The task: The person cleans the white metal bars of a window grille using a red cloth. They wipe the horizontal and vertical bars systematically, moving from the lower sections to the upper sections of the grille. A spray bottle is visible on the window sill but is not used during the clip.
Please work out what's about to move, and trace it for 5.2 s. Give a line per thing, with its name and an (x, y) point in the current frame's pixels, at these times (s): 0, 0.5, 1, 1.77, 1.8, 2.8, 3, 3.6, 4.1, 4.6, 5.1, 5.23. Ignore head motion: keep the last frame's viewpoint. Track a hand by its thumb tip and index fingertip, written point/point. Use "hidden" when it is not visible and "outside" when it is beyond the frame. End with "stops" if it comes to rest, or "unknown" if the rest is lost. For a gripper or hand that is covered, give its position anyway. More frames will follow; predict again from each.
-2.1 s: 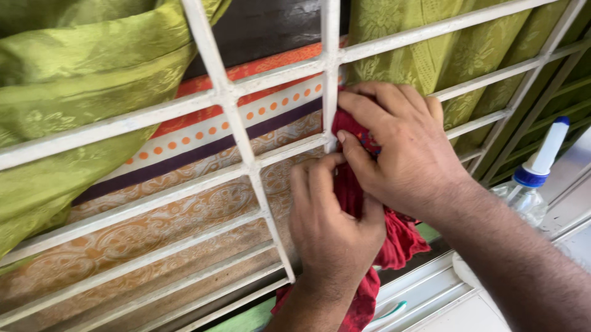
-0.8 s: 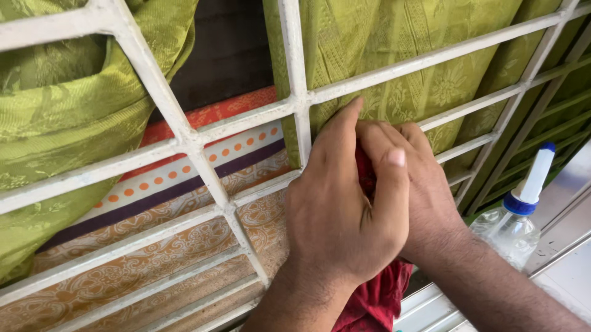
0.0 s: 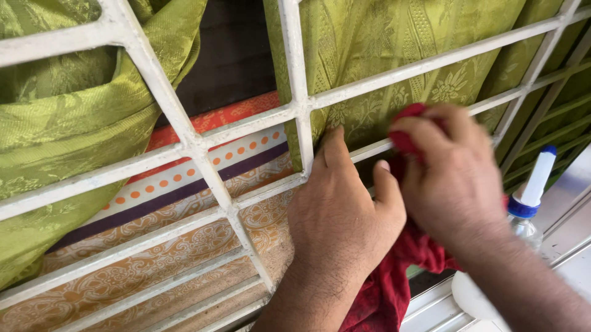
red patterned cloth: (406, 254) (404, 237) (411, 229) (384, 267) (382, 269) (437, 209) (443, 208) (398, 251) (439, 226) (416, 238) (357, 252) (361, 252)
left hand: (381, 170)/(335, 132) (362, 165)/(340, 146) (356, 181)/(338, 144) (362, 184)/(353, 149) (361, 188)/(351, 149) (353, 167)/(349, 149) (353, 164)/(350, 149) (354, 165)/(353, 143) (336, 179)/(334, 150) (315, 189)/(311, 133) (333, 153)/(335, 106) (337, 135)/(338, 80)
right hand: (401, 154)/(395, 133) (402, 177)/(394, 135) (419, 146)/(426, 129) (370, 181)/(369, 115) (370, 187)/(367, 116) (466, 133)/(468, 86) (478, 127)/(486, 81) (402, 166)/(395, 124) (451, 141)/(437, 106) (423, 147)/(420, 106) (359, 167)/(370, 91) (363, 147)/(375, 62)

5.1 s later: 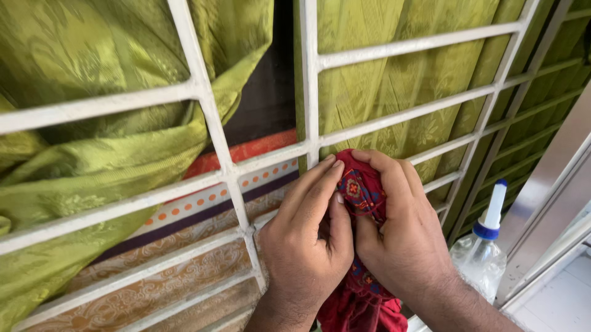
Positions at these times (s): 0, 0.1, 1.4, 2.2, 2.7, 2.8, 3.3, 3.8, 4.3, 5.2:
red patterned cloth: (358, 277) (363, 275) (425, 216) (450, 198) (410, 239) (358, 252) (361, 228) (488, 191) (353, 218) (376, 210)
left hand: (338, 196)/(339, 162) (341, 183)/(342, 146) (366, 117)/(344, 100) (374, 124)/(357, 122) (354, 98)/(346, 92) (348, 94)/(345, 84) (350, 92)/(344, 82) (352, 101)/(342, 96) (342, 100)/(350, 71) (348, 88)/(325, 63)
right hand: (356, 207)/(362, 151) (358, 192)/(365, 133) (407, 129)/(402, 98) (468, 114)/(468, 73) (383, 152)/(370, 108) (336, 168)/(328, 124) (352, 150)/(344, 114) (483, 107)/(469, 75) (343, 138)/(345, 99) (371, 146)/(356, 101)

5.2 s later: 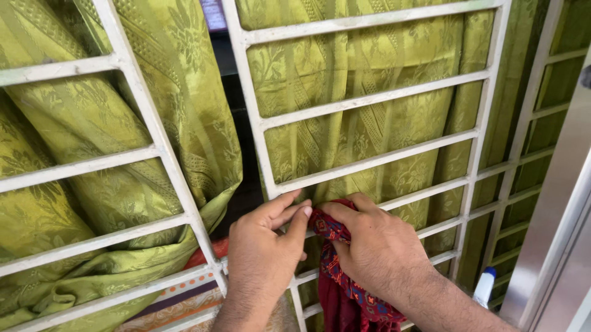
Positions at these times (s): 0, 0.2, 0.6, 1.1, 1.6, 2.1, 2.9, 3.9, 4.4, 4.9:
red patterned cloth: (346, 293) (385, 293) (450, 279) (387, 282) (337, 288) (374, 267) (346, 283) (448, 250) (326, 286) (426, 251)
left hand: (311, 208)/(300, 186) (314, 208)/(300, 195) (315, 213)/(311, 209) (307, 206)/(313, 227) (272, 195)/(289, 204) (271, 199)/(256, 195) (270, 199)/(264, 200) (270, 192)/(267, 194) (271, 189)/(277, 184) (273, 186)/(276, 189)
right hand: (338, 242)/(328, 205) (373, 229)/(363, 205) (453, 210)/(454, 177) (388, 239)/(374, 192) (297, 196)/(281, 155) (357, 182)/(343, 162) (335, 206)/(311, 165) (435, 152)/(432, 126) (304, 205)/(286, 161) (435, 165)/(424, 129)

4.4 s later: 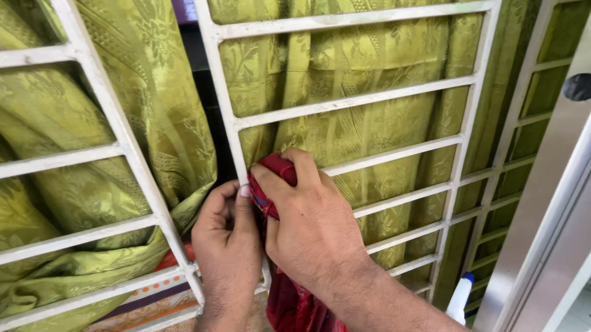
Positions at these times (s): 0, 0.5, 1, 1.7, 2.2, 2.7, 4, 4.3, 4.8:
red patterned cloth: (291, 295) (401, 258) (346, 295) (302, 293) (286, 263) (316, 238) (398, 231) (295, 262) (375, 212)
left hand: (244, 190)/(252, 184) (247, 187)/(251, 189) (248, 181)/(251, 183) (237, 147)/(236, 142) (219, 116)/(231, 114) (222, 102)/(224, 101) (214, 102)/(225, 109) (214, 98)/(222, 96) (213, 99)/(221, 105)
right hand: (275, 209)/(259, 163) (418, 172)/(409, 133) (329, 207)/(317, 159) (299, 200)/(277, 135) (261, 154)/(250, 92) (338, 136)/(310, 84) (368, 129)/(358, 83) (268, 145)/(228, 77) (406, 124)/(392, 73)

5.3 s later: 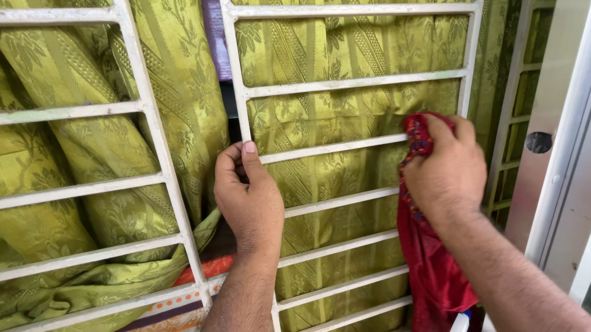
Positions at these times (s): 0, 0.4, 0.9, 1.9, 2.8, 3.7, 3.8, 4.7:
red patterned cloth: (427, 244) (325, 276) (284, 240) (412, 197) (328, 218) (392, 224) (354, 229) (310, 164)
left hand: (250, 145)/(255, 149) (255, 147)/(255, 147) (227, 101)/(250, 115) (257, 95)/(232, 75) (256, 93)/(236, 82) (256, 90)/(235, 81) (256, 87)/(236, 77) outside
right hand: (423, 159)/(429, 118) (317, 189)/(298, 135) (265, 124)/(253, 69) (420, 96)/(408, 56) (311, 118)/(285, 68) (358, 108)/(352, 59) (318, 117)/(310, 68) outside

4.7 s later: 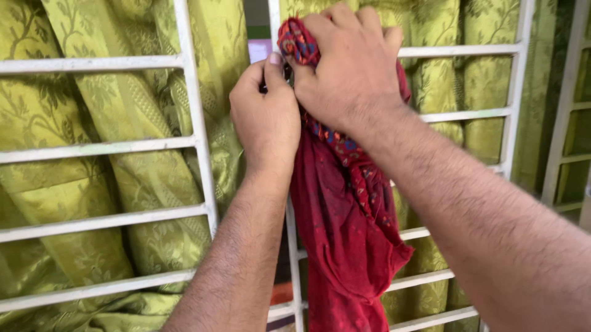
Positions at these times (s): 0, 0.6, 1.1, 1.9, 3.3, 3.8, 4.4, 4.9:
red patterned cloth: (344, 203) (339, 201) (446, 187) (383, 226) outside outside outside outside
left hand: (273, 56)/(282, 65) (275, 60)/(278, 80) (265, 67)/(279, 89) (279, 80)/(280, 75) outside outside outside outside
right hand: (299, 66)/(307, 31) (307, 74)/(309, 44) (471, 71)/(480, 36) (338, 98)/(319, 50) outside outside outside outside

